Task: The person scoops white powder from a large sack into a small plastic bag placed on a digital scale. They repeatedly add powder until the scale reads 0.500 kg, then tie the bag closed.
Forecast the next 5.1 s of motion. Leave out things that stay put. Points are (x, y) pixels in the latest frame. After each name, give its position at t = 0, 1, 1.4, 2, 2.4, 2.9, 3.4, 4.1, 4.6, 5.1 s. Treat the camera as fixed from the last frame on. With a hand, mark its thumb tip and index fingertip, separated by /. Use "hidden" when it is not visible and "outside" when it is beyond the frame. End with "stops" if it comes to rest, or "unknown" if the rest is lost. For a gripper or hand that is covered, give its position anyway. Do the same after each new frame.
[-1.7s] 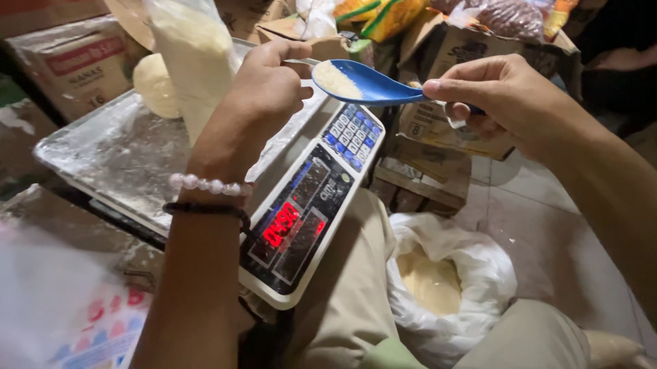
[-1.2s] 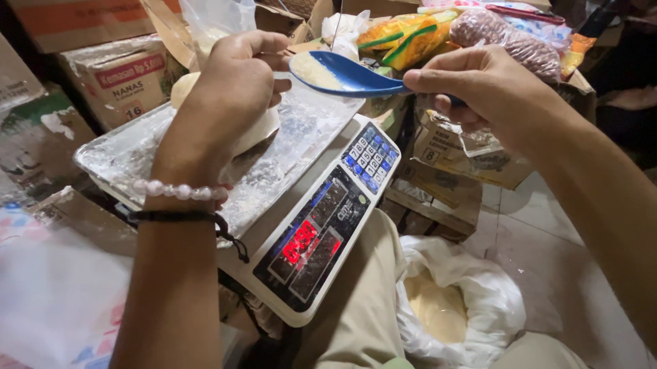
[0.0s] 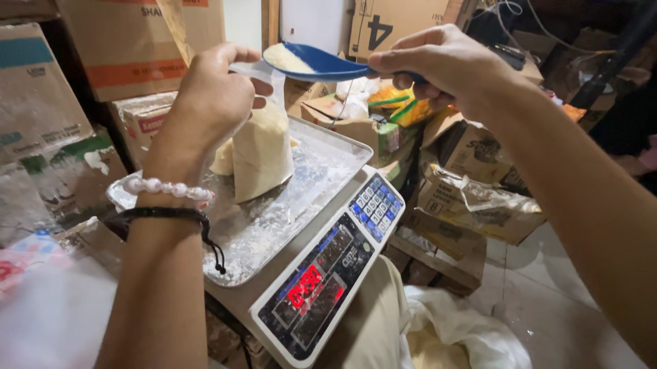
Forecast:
blue plastic scoop: (323, 66) (300, 49) (296, 45) (291, 40) (282, 40) (279, 33) (279, 32) (298, 27) (295, 30) (298, 36)
left hand: (239, 84)/(258, 57) (222, 81)/(242, 66) (232, 73)/(238, 72) (220, 72)/(232, 69) (236, 78)/(231, 73) (230, 55)/(211, 42) (211, 72)/(209, 48) (236, 64)/(232, 80) (223, 53)/(226, 78) (206, 19)/(203, 89)
right hand: (374, 64)/(380, 75) (343, 34)/(351, 35) (330, 25)/(347, 19) (324, 18)/(339, 10) (312, 17)/(323, 12) (314, 14)/(318, 5) (318, 17)/(326, 12) (340, 23)/(357, 24) (337, 29)/(353, 31) (343, 37)/(360, 37)

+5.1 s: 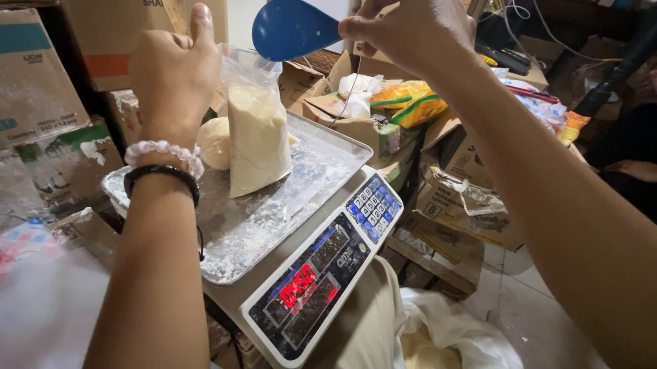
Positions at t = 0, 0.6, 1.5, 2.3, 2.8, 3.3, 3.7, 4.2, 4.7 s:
blue plastic scoop: (300, 29) (308, 36) (334, 76) (356, 107) (389, 141) (441, 180) (468, 214) (481, 259) (491, 308)
left hand: (205, 8)/(199, 81) (222, 13)/(216, 85) (279, 38)/(284, 93) (322, 66)/(317, 113) (368, 103)/(355, 133) (435, 152)/(417, 180) (463, 190)/(439, 215) (483, 236)/(460, 248) (471, 293)/(471, 298)
right hand: (346, 31)/(363, 32) (351, 42)/(370, 38) (384, 81)/(397, 88) (411, 114)/(424, 118) (447, 156)/(456, 162) (503, 205)/(511, 207) (528, 240)/(534, 247) (540, 289)/(543, 296) (547, 337)/(543, 340)

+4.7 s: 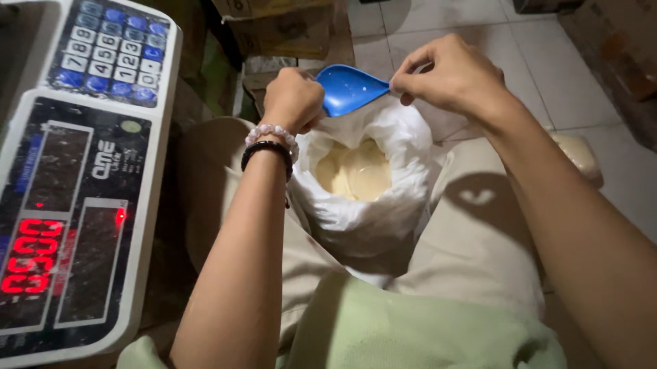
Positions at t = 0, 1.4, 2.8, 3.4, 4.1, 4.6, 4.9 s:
blue plastic scoop: (354, 88) (350, 192) stops
left hand: (310, 90)/(319, 94) (349, 126)/(350, 139) outside outside outside outside outside
right hand: (397, 85)/(398, 90) (362, 147)/(361, 138) (221, 19)/(219, 24) (33, 18)/(39, 21) outside outside outside

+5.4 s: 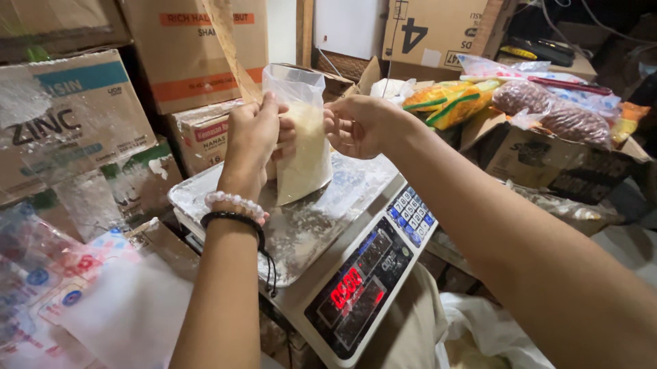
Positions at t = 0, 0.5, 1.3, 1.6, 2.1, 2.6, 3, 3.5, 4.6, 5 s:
small clear plastic bag of powder: (301, 136) (301, 142) (305, 136) (311, 136) (311, 136) (316, 147) (334, 153) stops
left hand: (269, 91)/(286, 113) (270, 70)/(281, 101) (260, 37)/(270, 52) (271, 38)/(274, 52) (276, 40)/(280, 50) (293, 50)/(303, 52) (363, 131)/(323, 108) (338, 113)/(341, 124) (343, 117)/(340, 123) (343, 112)/(345, 111)
right hand: (325, 109)/(331, 114) (311, 103)/(327, 106) (350, 48)/(339, 44) (354, 49)/(338, 48) (378, 39)/(373, 43) (298, 85)/(311, 72) (297, 59)/(314, 86) (356, 33)/(358, 50) (328, 78)/(350, 100) (325, 105)/(350, 97)

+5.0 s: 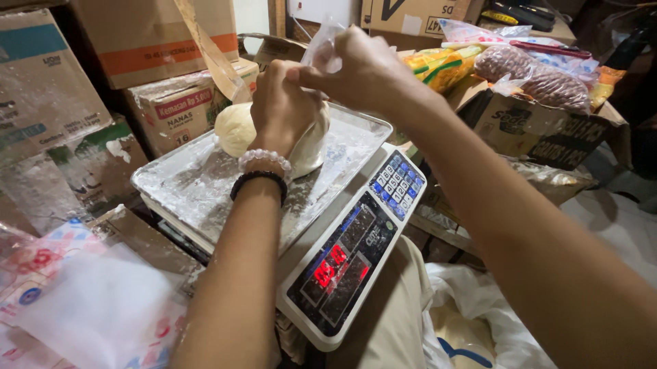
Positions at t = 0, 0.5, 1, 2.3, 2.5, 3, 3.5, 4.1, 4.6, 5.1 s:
small clear plastic bag of powder: (310, 133) (312, 130) (314, 130) (316, 146) (318, 148) (324, 146) (324, 134) (324, 139) (318, 150) (317, 146)
left hand: (318, 85)/(320, 84) (343, 91)/(317, 94) (321, 87)/(309, 92) (321, 67)/(315, 102) (321, 67)/(317, 102) (325, 68)/(315, 97) (318, 73)/(314, 90) (330, 73)/(317, 104) (328, 73)/(318, 106) (324, 64)/(319, 105)
right hand: (296, 77)/(324, 67) (295, 35)/(316, 69) (281, 39)/(324, 70) (314, 86)/(328, 140) (320, 92)/(324, 142) (328, 100)/(345, 145) (300, 77)/(344, 104) (321, 57)/(320, 113) (319, 92)/(324, 142) (328, 97)/(320, 135)

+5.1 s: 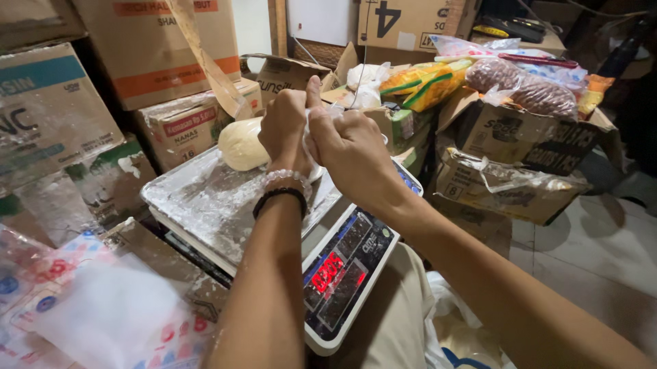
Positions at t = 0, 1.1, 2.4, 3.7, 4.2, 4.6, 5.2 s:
small clear plastic bag of powder: (311, 156) (317, 143) (318, 146) (321, 147) (320, 149) (317, 149) (316, 161)
left hand: (317, 80)/(314, 118) (314, 90)/(303, 104) (324, 96)/(308, 110) (316, 82)/(312, 120) (320, 84)/(315, 112) (320, 106)/(313, 116) (312, 84)/(312, 120)
right hand: (318, 110)/(312, 146) (319, 105)/(308, 76) (316, 106)/(352, 135) (339, 106)/(360, 149) (338, 98)/(357, 68) (331, 123)/(328, 109) (302, 101)/(327, 143)

